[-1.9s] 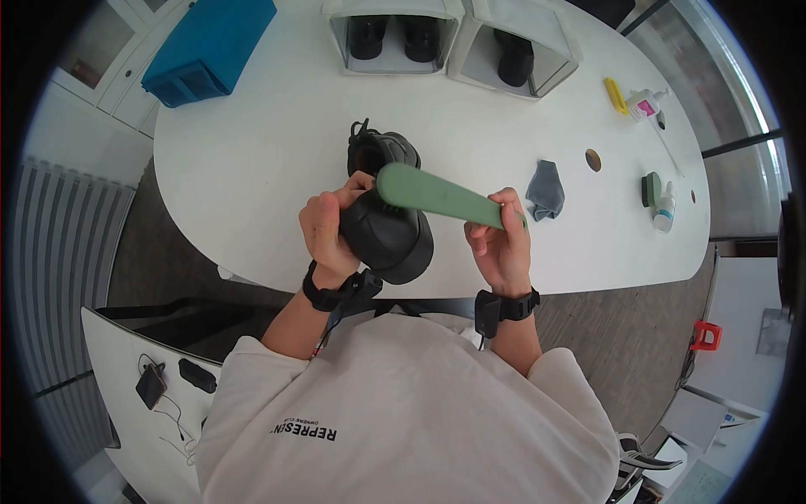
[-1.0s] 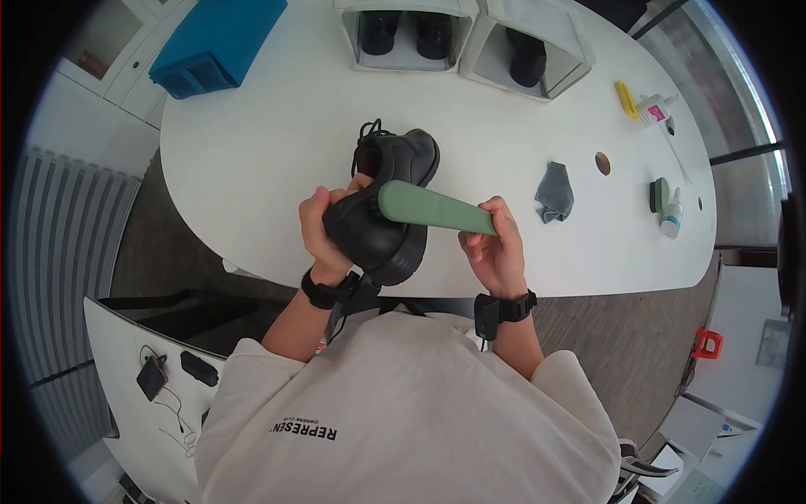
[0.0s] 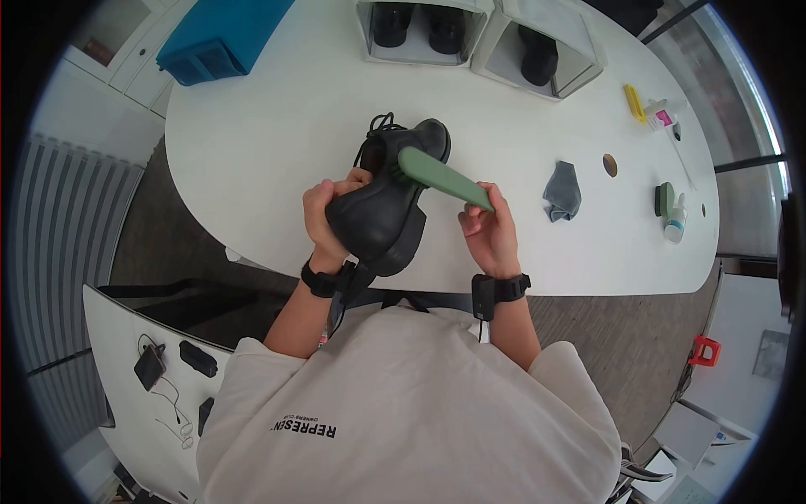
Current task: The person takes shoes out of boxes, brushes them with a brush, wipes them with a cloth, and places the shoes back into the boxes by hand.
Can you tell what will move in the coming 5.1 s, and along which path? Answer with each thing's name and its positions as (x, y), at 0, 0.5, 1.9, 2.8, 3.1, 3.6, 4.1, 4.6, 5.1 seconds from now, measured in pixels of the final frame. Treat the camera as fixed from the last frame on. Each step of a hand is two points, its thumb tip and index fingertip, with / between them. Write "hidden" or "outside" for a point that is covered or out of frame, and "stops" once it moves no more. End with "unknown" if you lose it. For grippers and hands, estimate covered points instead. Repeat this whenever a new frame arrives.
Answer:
black leather lace-up shoe: (385, 198) (389, 197) (400, 186) (468, 164) (475, 159) (468, 168) (471, 194) (447, 145) (422, 159)
green long-handled shoe brush: (447, 180) (445, 182) (540, 174) stops
blue-gray cloth: (563, 190) (563, 190) (563, 190) (455, 170) (463, 188) (536, 139) (462, 161) (459, 194) (465, 174)
left hand: (321, 180)/(365, 202) (328, 179)/(367, 203) (331, 168)/(372, 191) (447, 86)/(456, 144) (442, 92)/(445, 148) (442, 91)/(449, 140) (452, 86)/(451, 146) (417, 73)/(439, 126) (373, 92)/(397, 122)
right hand: (498, 187)/(480, 190) (507, 195)/(485, 196) (526, 216)/(536, 191) (471, 203)/(469, 178) (476, 211)/(478, 196) (536, 158)/(552, 133) (492, 179)/(482, 164) (475, 232)/(460, 227) (478, 184)/(471, 160)

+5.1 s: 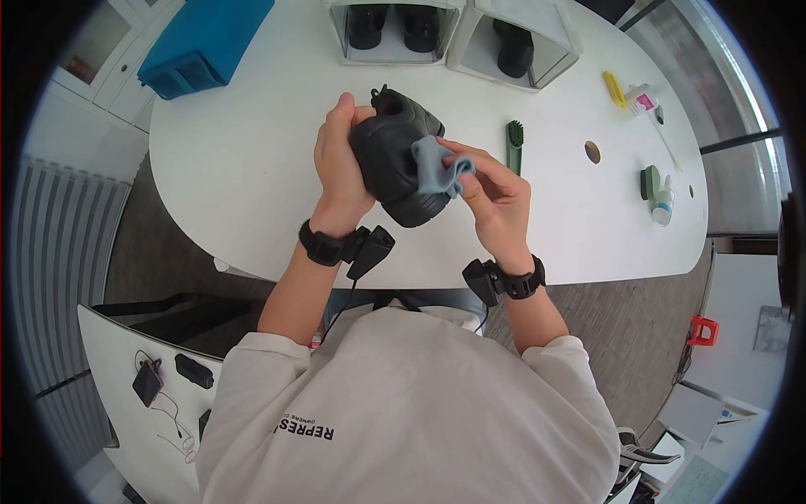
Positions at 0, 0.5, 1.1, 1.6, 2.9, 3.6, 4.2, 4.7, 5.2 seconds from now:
black leather lace-up shoe: (397, 156) (402, 164) (392, 199) (397, 168) (374, 187) (380, 181) (351, 166) (365, 167) (362, 170)
blue-gray cloth: (438, 168) (399, 217) (398, 165) (356, 227) (371, 160) (398, 134) (371, 169) (421, 100) (366, 167)
left hand: (344, 94)/(369, 122) (349, 119)/(351, 172) (331, 149)/(348, 202) (329, 150)/(346, 203) (313, 176)/(327, 209) (333, 191)/(339, 215) (311, 185)/(318, 201) (338, 194)/(332, 201) (338, 194)/(332, 205)
right hand: (453, 177)/(445, 154) (419, 237)/(409, 222) (416, 163)/(411, 144) (395, 228)/(381, 219) (392, 173)/(382, 160) (412, 145)/(409, 135) (394, 178)/(381, 168) (431, 107)/(431, 92) (372, 182)/(369, 164)

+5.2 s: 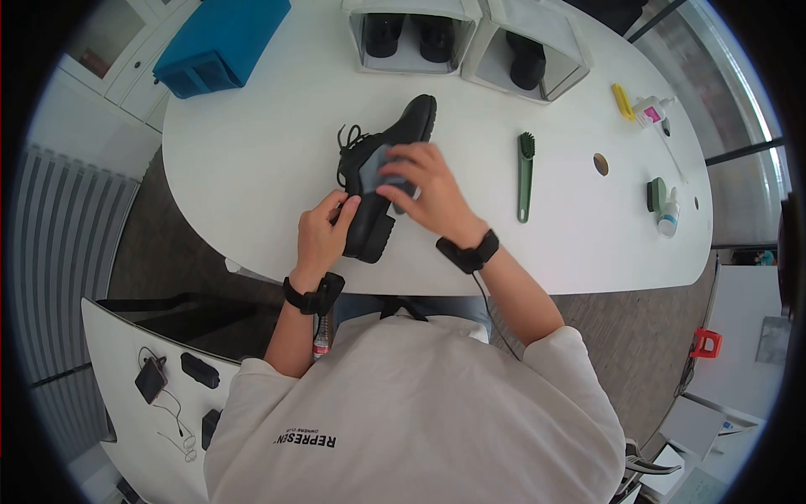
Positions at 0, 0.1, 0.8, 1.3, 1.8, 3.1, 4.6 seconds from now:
black leather lace-up shoe: (379, 176) (381, 173) (387, 176) (390, 177) (390, 173) (409, 178) (405, 164)
blue-gray cloth: (385, 174) (380, 183) (424, 103) (440, 108) (447, 181) (423, 121) (442, 196)
left hand: (355, 199)/(349, 210) (351, 196)/(347, 207) (368, 205)/(356, 210) (367, 204)/(356, 211) (366, 205)/(355, 211) (396, 212)/(381, 216) (400, 182)/(376, 144)
right hand: (390, 188)/(388, 171) (390, 194)/(387, 180) (420, 88)/(416, 85) (448, 98)/(441, 101) (423, 157)/(435, 171) (426, 118)/(418, 111) (437, 198)/(432, 184)

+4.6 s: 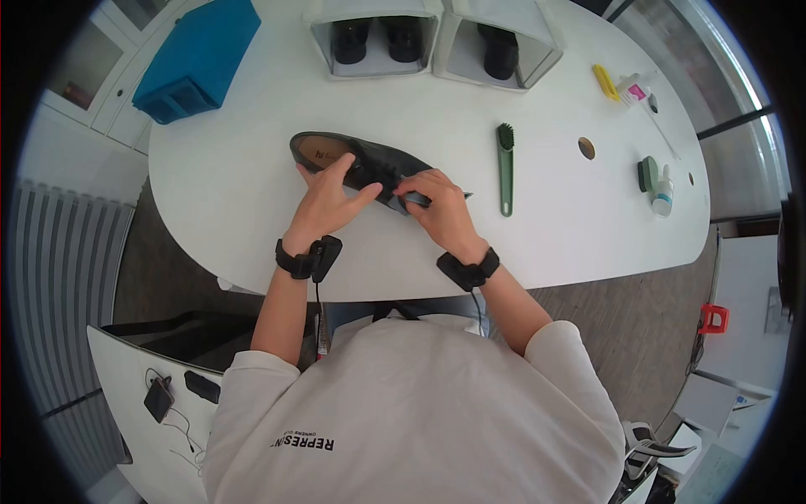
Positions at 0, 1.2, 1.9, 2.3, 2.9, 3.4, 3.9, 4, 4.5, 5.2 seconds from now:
black leather lace-up shoe: (378, 170) (387, 184) (389, 183) (383, 186) (369, 185) (384, 185) (382, 189) (376, 194) (366, 203) (360, 189)
blue-gray cloth: (417, 199) (443, 210) (447, 234) (419, 189) (398, 201) (442, 230) (441, 206) (424, 201) (362, 150) (366, 233)
left hand: (374, 189)/(348, 154) (371, 148)/(361, 171) (368, 146)/(361, 172) (354, 151)/(353, 174) (338, 157)/(349, 170) (360, 148)/(356, 170) (350, 149)/(348, 171) (343, 149)/(343, 172) (331, 156)/(331, 180) (340, 167)/(337, 175)
right hand: (412, 201)/(405, 188) (444, 215)/(440, 201) (450, 254)/(444, 246) (427, 196)/(418, 190) (412, 230)/(398, 225) (443, 266)/(437, 263) (445, 229)/(439, 224) (432, 218)/(424, 212) (367, 154)/(359, 139) (387, 277)/(369, 269)

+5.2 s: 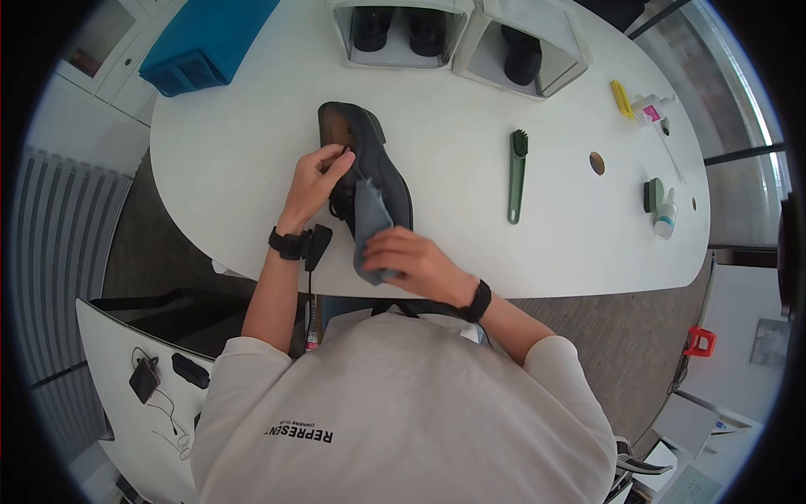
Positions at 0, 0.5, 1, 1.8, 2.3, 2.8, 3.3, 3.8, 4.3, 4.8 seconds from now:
black leather lace-up shoe: (369, 183) (369, 197) (375, 206) (367, 199) (372, 203) stops
blue-gray cloth: (373, 229) (398, 207) (381, 129) (384, 185) (355, 127) (387, 103) (416, 132) (364, 129) (428, 130) (358, 118)
left hand: (351, 158)/(346, 166) (356, 164)/(359, 159) (359, 167)/(360, 165) (350, 167)/(350, 170) (348, 168)/(346, 170) (354, 169)/(352, 168) (359, 171)/(359, 170) stops
right hand: (390, 276)/(373, 267) (398, 249)/(390, 234) (388, 160)/(376, 142) (393, 212)/(381, 193) (363, 137)/(349, 124) (387, 105)/(382, 104) (420, 146)/(415, 131) (370, 135)/(358, 123) (428, 129)/(424, 123) (357, 123)/(348, 113)

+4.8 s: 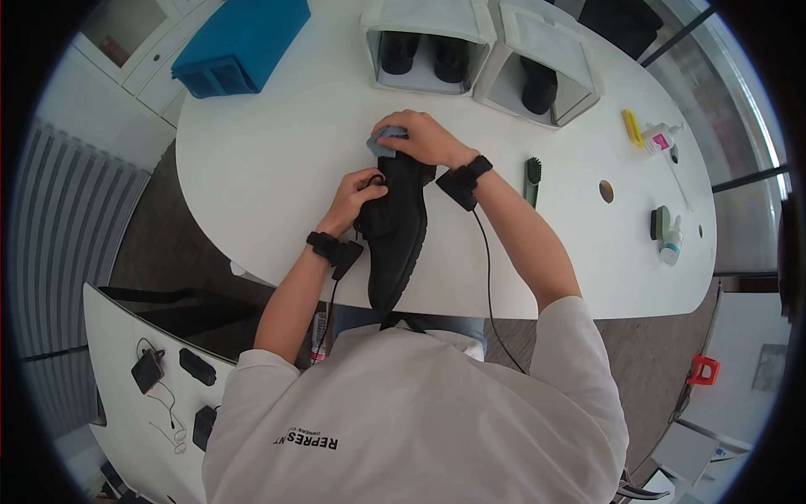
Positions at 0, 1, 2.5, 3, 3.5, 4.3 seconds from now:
blue-gray cloth: (385, 139) (380, 283) (385, 252) (410, 199) (414, 136) (492, 199)
left hand: (385, 188)/(383, 187) (384, 189)/(382, 187) (378, 182)/(379, 187) (378, 181)/(379, 186) (375, 175)/(380, 180) (381, 180)/(381, 183)
right hand: (384, 143)/(376, 133) (390, 290)/(374, 276) (402, 271)/(387, 253) (415, 216)/(409, 199) (410, 135)/(411, 128) (500, 189)/(492, 188)

